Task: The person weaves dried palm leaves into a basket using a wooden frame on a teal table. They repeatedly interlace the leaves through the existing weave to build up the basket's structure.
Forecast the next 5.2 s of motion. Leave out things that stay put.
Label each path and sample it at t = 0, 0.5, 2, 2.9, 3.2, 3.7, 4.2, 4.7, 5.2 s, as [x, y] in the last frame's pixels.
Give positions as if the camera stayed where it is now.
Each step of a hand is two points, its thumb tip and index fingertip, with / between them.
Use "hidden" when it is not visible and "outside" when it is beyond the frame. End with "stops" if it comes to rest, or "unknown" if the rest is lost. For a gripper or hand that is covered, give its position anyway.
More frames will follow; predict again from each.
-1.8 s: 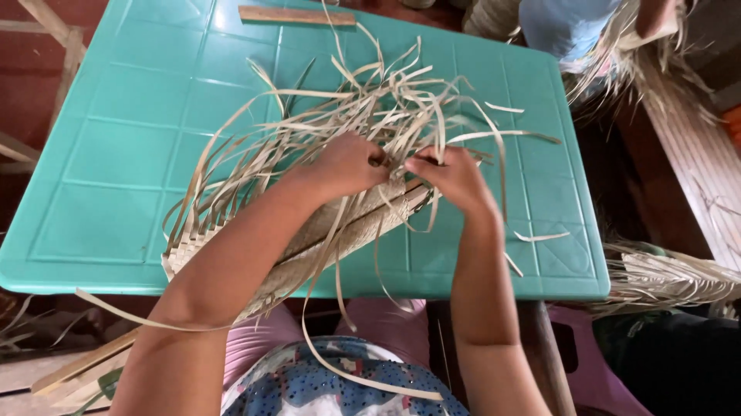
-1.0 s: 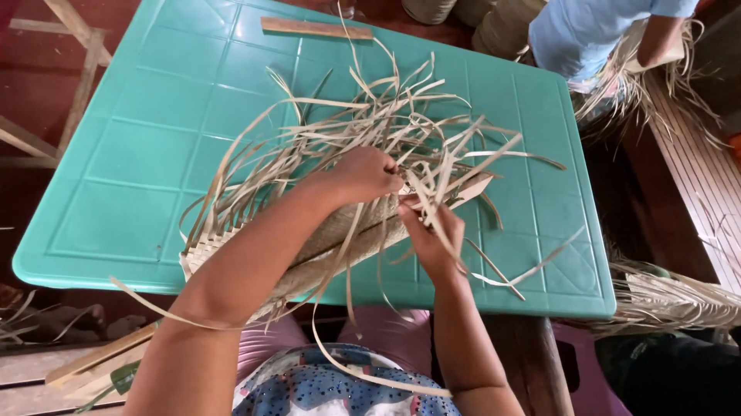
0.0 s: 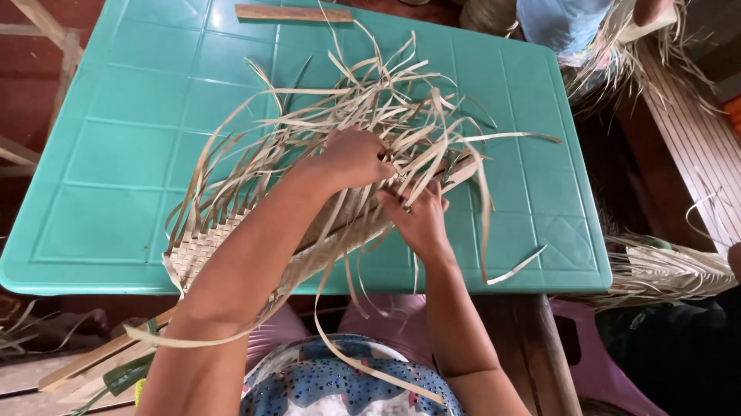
left hand: [396, 162]/[376, 169] [402, 169]/[383, 179] [398, 177]/[371, 181] [395, 192]/[380, 174] [395, 187]/[378, 174] [398, 177]/[376, 180] [398, 180]/[384, 167] [404, 166]/[382, 173] [401, 167]/[383, 173]
right hand: [378, 199]/[387, 192] [417, 154]/[434, 154] [683, 150]/[554, 123] [396, 325]/[394, 294] [420, 252]/[421, 236] [410, 377]/[396, 370] [489, 215]/[491, 200] [409, 182]/[411, 169] [407, 186]/[407, 180]

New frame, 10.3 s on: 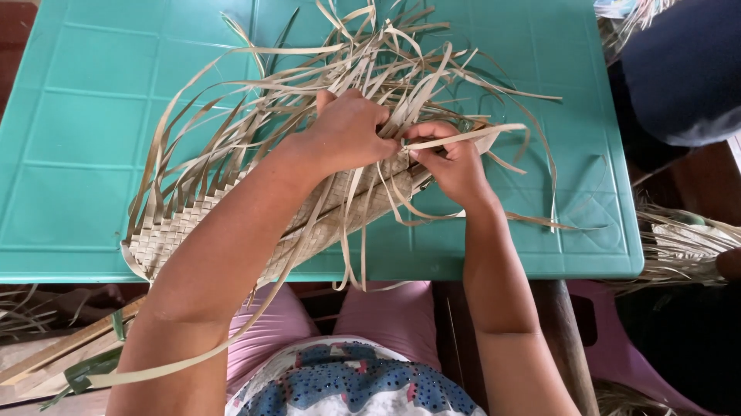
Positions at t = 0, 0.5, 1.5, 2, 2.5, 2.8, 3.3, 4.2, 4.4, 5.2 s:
right hand: [409, 152]/[407, 135] [429, 145]/[420, 137] [421, 150]/[414, 129] [422, 147]/[431, 153] [486, 117]/[482, 113] [409, 156]/[411, 148] [450, 163]/[441, 158] [410, 146]/[413, 143] [421, 139]/[418, 136] [402, 146]/[419, 147]

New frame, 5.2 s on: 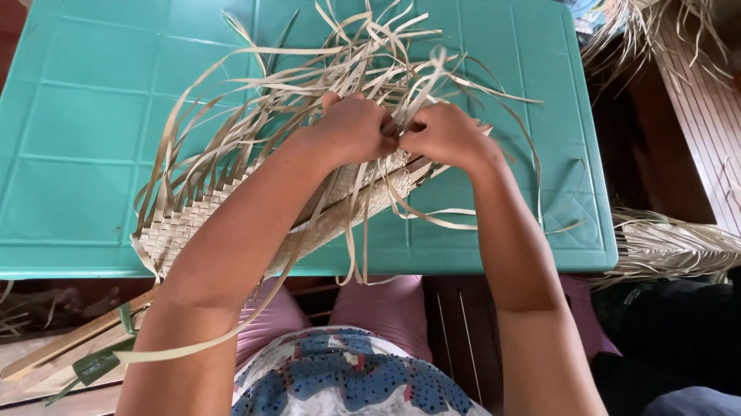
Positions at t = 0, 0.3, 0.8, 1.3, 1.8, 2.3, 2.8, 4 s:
right hand: [401, 144]/[416, 146] [400, 138]/[413, 146] [397, 150]/[404, 144] [405, 146]/[411, 143] [414, 134]/[417, 116] [413, 138]/[407, 130] [454, 106]/[450, 112] [446, 120]/[437, 115]

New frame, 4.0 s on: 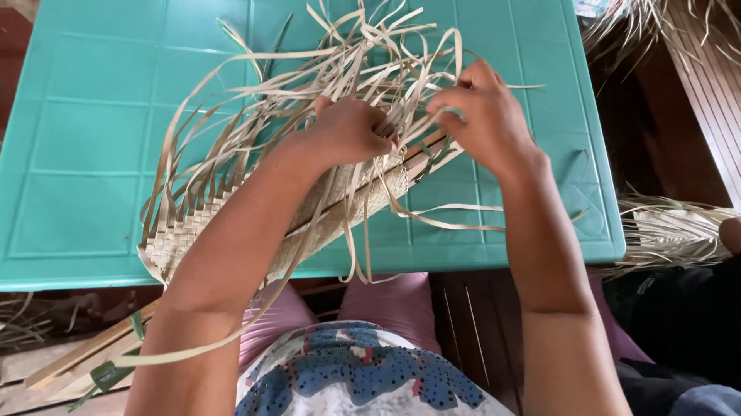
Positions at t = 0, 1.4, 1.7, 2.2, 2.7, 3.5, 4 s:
left hand: [390, 145]/[372, 151] [396, 143]/[370, 142] [403, 150]/[375, 150] [396, 143]/[369, 151] [407, 116]/[420, 77] [401, 140]/[401, 144] [413, 159]/[422, 136]
right hand: [441, 116]/[431, 112] [405, 146]/[409, 150] [385, 198]/[384, 194] [519, 259]/[508, 280] [400, 160]/[406, 147] [400, 152]/[412, 153] [411, 158]/[410, 156]

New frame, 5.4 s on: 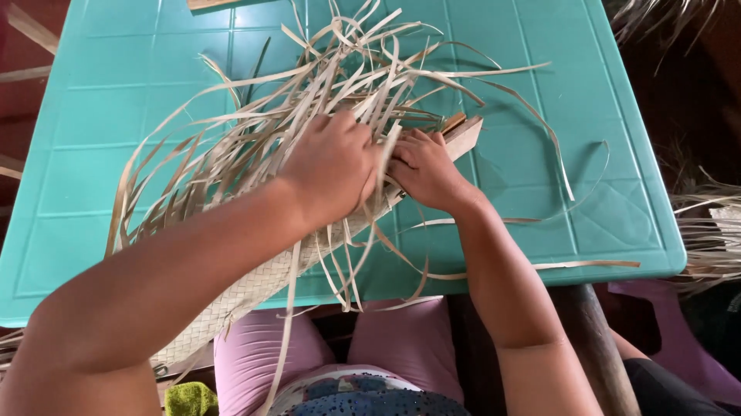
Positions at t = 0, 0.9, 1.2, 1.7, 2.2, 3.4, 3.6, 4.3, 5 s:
left hand: [378, 169]/[365, 164] [429, 179]/[417, 167] [354, 158]/[351, 168] [369, 161]/[374, 155] [365, 159]/[359, 167] [380, 152]/[326, 160] [363, 162]/[331, 165] [372, 154]/[334, 158] [379, 166]/[339, 169]
right hand: [385, 163]/[393, 170] [383, 176]/[397, 169] [375, 169]/[382, 165] [379, 169]/[390, 168] [373, 167]/[383, 170] [374, 167]/[380, 163] [371, 172]/[375, 165] [376, 182]/[386, 164] [380, 153]/[379, 147]

